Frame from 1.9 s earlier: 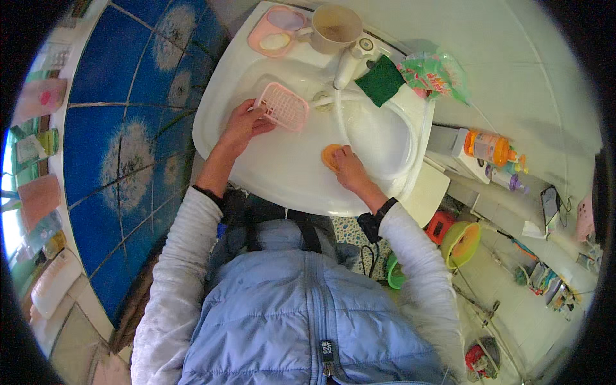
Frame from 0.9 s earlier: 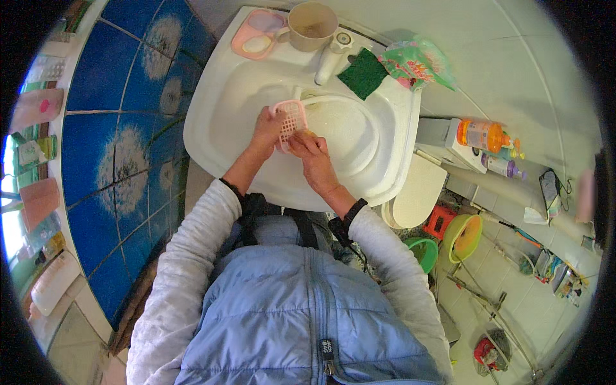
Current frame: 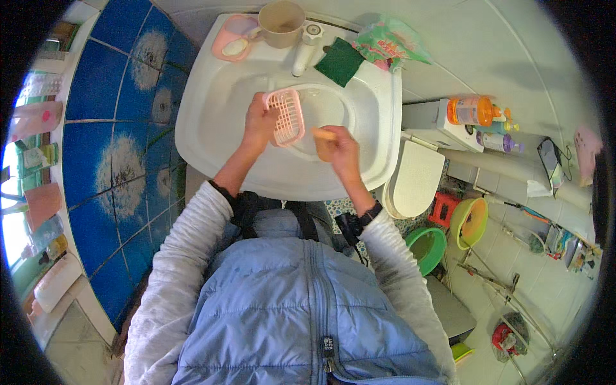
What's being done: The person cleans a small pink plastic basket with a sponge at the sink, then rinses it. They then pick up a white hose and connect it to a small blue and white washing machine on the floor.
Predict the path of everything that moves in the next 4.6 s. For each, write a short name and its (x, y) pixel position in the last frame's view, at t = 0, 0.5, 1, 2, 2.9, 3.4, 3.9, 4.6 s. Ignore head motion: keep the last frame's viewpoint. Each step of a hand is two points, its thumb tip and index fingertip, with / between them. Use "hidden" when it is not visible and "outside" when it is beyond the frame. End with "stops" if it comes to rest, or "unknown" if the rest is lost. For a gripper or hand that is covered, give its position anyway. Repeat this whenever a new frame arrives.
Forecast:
pink slotted soap basket: (286, 116) (326, 114) (352, 90) (308, 93) (318, 95) (331, 106) (351, 81) (353, 107)
round orange sponge: (324, 142) (346, 114) (365, 105) (322, 89) (337, 90) (365, 111) (336, 87) (368, 96)
left hand: (277, 110)/(277, 100) (324, 103)/(322, 87) (336, 114)/(337, 90) (323, 123)/(331, 84) (329, 118)/(332, 85) (329, 117)/(337, 83) (336, 111)/(334, 98) (340, 125)/(351, 95)
right hand: (326, 139)/(323, 128) (342, 123)/(334, 117) (358, 97)/(371, 89) (327, 104)/(329, 95) (332, 107)/(331, 98) (358, 115)/(362, 106) (350, 96)/(349, 93) (394, 90)/(373, 83)

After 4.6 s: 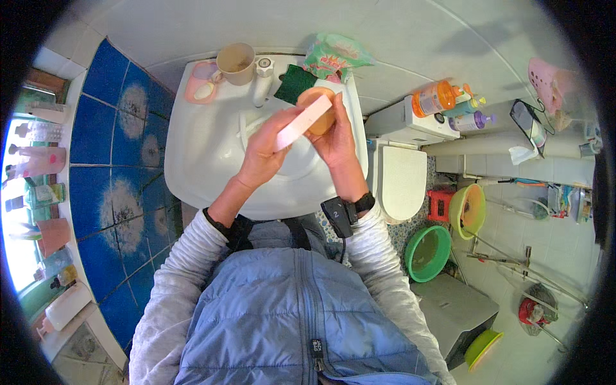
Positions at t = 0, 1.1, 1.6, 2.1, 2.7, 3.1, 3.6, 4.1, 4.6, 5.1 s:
pink slotted soap basket: (303, 121) (293, 94) (290, 116) (297, 128) (285, 119) (293, 132) (295, 117) (300, 127) (302, 125) (295, 137)
round orange sponge: (318, 109) (281, 125) (297, 103) (308, 103) (301, 94) (298, 113) (327, 131) (312, 110) (330, 123) (308, 102)
left hand: (296, 140)/(298, 111) (293, 98)/(294, 87) (290, 110)/(296, 99) (297, 155)/(301, 111) (268, 103)/(290, 99) (267, 106)/(291, 105) (292, 100)/(284, 87) (301, 108)/(284, 90) (293, 103)/(289, 93) (289, 136)/(297, 104)
right hand: (338, 97)/(321, 96) (286, 124)/(297, 89) (304, 116)/(295, 99) (313, 108)/(301, 101) (300, 111)/(305, 90) (295, 130)/(287, 115) (353, 124)/(329, 108) (315, 112)/(309, 103) (341, 107)/(325, 105) (307, 105)/(313, 87)

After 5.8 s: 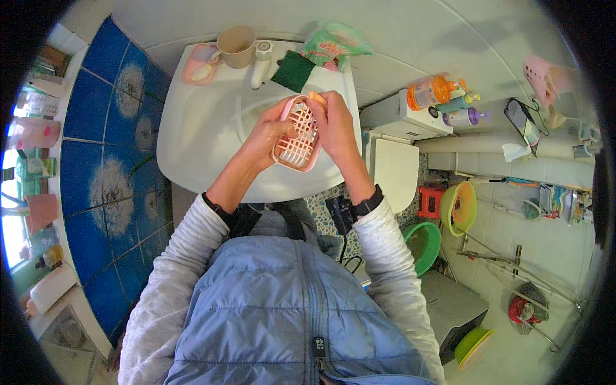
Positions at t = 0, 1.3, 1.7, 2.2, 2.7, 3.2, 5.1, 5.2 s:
pink slotted soap basket: (298, 133) (276, 116) (235, 136) (237, 145) (241, 126) (247, 152) (260, 139) (260, 139)
round orange sponge: (316, 99) (268, 141) (287, 105) (260, 117) (229, 140) (245, 107) (270, 129) (270, 129)
left hand: (294, 132)/(308, 101) (257, 91)/(277, 91) (217, 112)/(236, 116) (218, 118)/(233, 121) (222, 109)/(240, 110) (227, 118)/(239, 116) (254, 93)/(260, 91) (255, 94)/(261, 92)
right hand: (311, 102)/(319, 101) (275, 148)/(272, 144) (290, 112)/(291, 109) (265, 121)/(266, 110) (235, 145)/(234, 136) (235, 110)/(238, 100) (266, 62)/(269, 47) (267, 62)/(268, 47)

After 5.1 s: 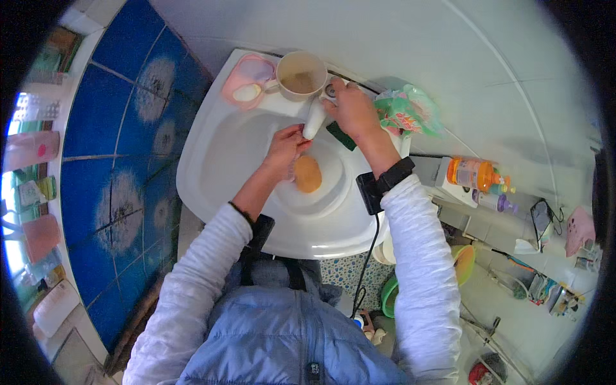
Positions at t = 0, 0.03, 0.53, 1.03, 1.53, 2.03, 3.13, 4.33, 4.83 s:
pink slotted soap basket: (291, 171) (291, 171) (291, 171) (291, 171) (291, 171) (291, 171) (305, 159) (290, 156) (262, 154)
round orange sponge: (307, 174) (307, 174) (307, 174) (307, 174) (307, 174) (307, 174) (322, 158) (294, 154) (299, 143)
left hand: (300, 130)/(307, 127) (301, 129)/(307, 128) (297, 129)/(303, 140) (271, 141)/(277, 150) (251, 163)/(257, 173) (272, 160)/(278, 158) (297, 143)/(293, 138) (286, 140)/(290, 136) (256, 141)/(251, 131)
right hand: (325, 102)/(332, 84) (327, 103)/(332, 84) (343, 122)/(345, 113) (305, 141)/(299, 140) (422, 224)/(285, 237) (346, 186)/(323, 186) (325, 163)/(325, 151) (297, 163)/(311, 156) (307, 149)/(304, 134)

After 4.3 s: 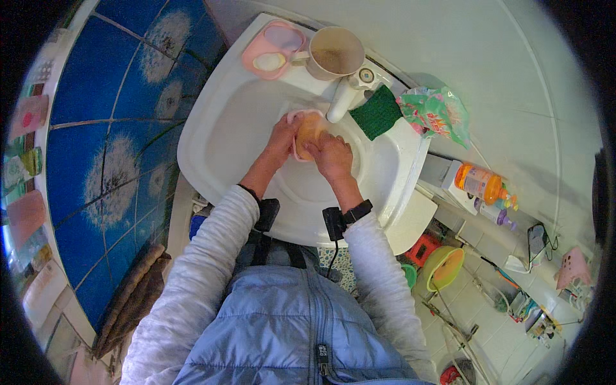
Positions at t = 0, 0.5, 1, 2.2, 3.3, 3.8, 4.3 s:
pink slotted soap basket: (302, 134) (273, 128) (253, 136) (223, 142) (261, 141) (313, 153) (324, 155)
round orange sponge: (309, 134) (317, 123) (316, 124) (273, 109) (345, 193) hidden hidden
pink soap dish tray: (274, 50) (274, 50) (274, 50) (266, 62) (323, 156) (324, 159) (337, 171)
lavender soap bar: (284, 38) (284, 38) (284, 38) (272, 48) (319, 142) (314, 151) hidden
white soap bar: (269, 62) (269, 62) (269, 62) (267, 75) (324, 170) stops
left hand: (302, 118)/(306, 114) (269, 114)/(266, 103) (248, 118)/(246, 113) (214, 130)/(209, 114) (254, 126)/(255, 123) (305, 128)/(311, 129) (313, 128)/(324, 129)
right hand: (309, 144)/(324, 138) (323, 130)/(321, 114) (317, 117)/(316, 113) (270, 84)/(268, 96) (342, 169)/(344, 178) (329, 182)/(344, 186) (347, 192)/(362, 198)

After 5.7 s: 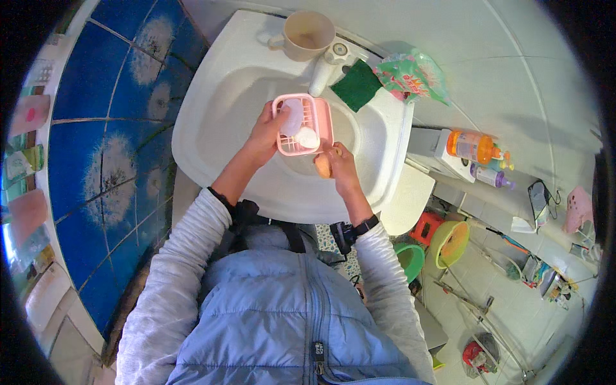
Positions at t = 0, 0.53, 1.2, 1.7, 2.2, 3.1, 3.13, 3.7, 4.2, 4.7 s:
pink slotted soap basket: (295, 124) (274, 123) (280, 132) (288, 135) (280, 131) (249, 42) stops
round orange sponge: (323, 165) (321, 166) (309, 118) hidden hidden hidden hidden hidden hidden hidden
pink soap dish tray: (324, 121) (305, 122) (311, 110) (309, 137) (302, 128) (255, 57) stops
lavender soap bar: (293, 116) (269, 116) (274, 125) (285, 126) (277, 122) (250, 33) stops
white soap bar: (307, 138) (280, 138) (280, 150) (289, 149) (280, 146) (242, 52) stops
left hand: (285, 107)/(287, 101) (263, 106)/(271, 102) (268, 115)/(278, 108) (279, 113)/(277, 101) (270, 107)/(273, 96) (228, 26)/(222, 14) (224, 32)/(217, 20) (284, 58)/(280, 41) (274, 84)/(273, 78) (287, 100)/(294, 103)
right hand: (326, 143)/(325, 149) (329, 147)/(327, 146) (308, 123)/(313, 121) (317, 126)/(305, 115) (296, 127)/(302, 113) (349, 63)/(335, 37) (349, 63)/(334, 39) (332, 60)/(335, 40) (336, 92)/(340, 85) (336, 125)/(333, 120)

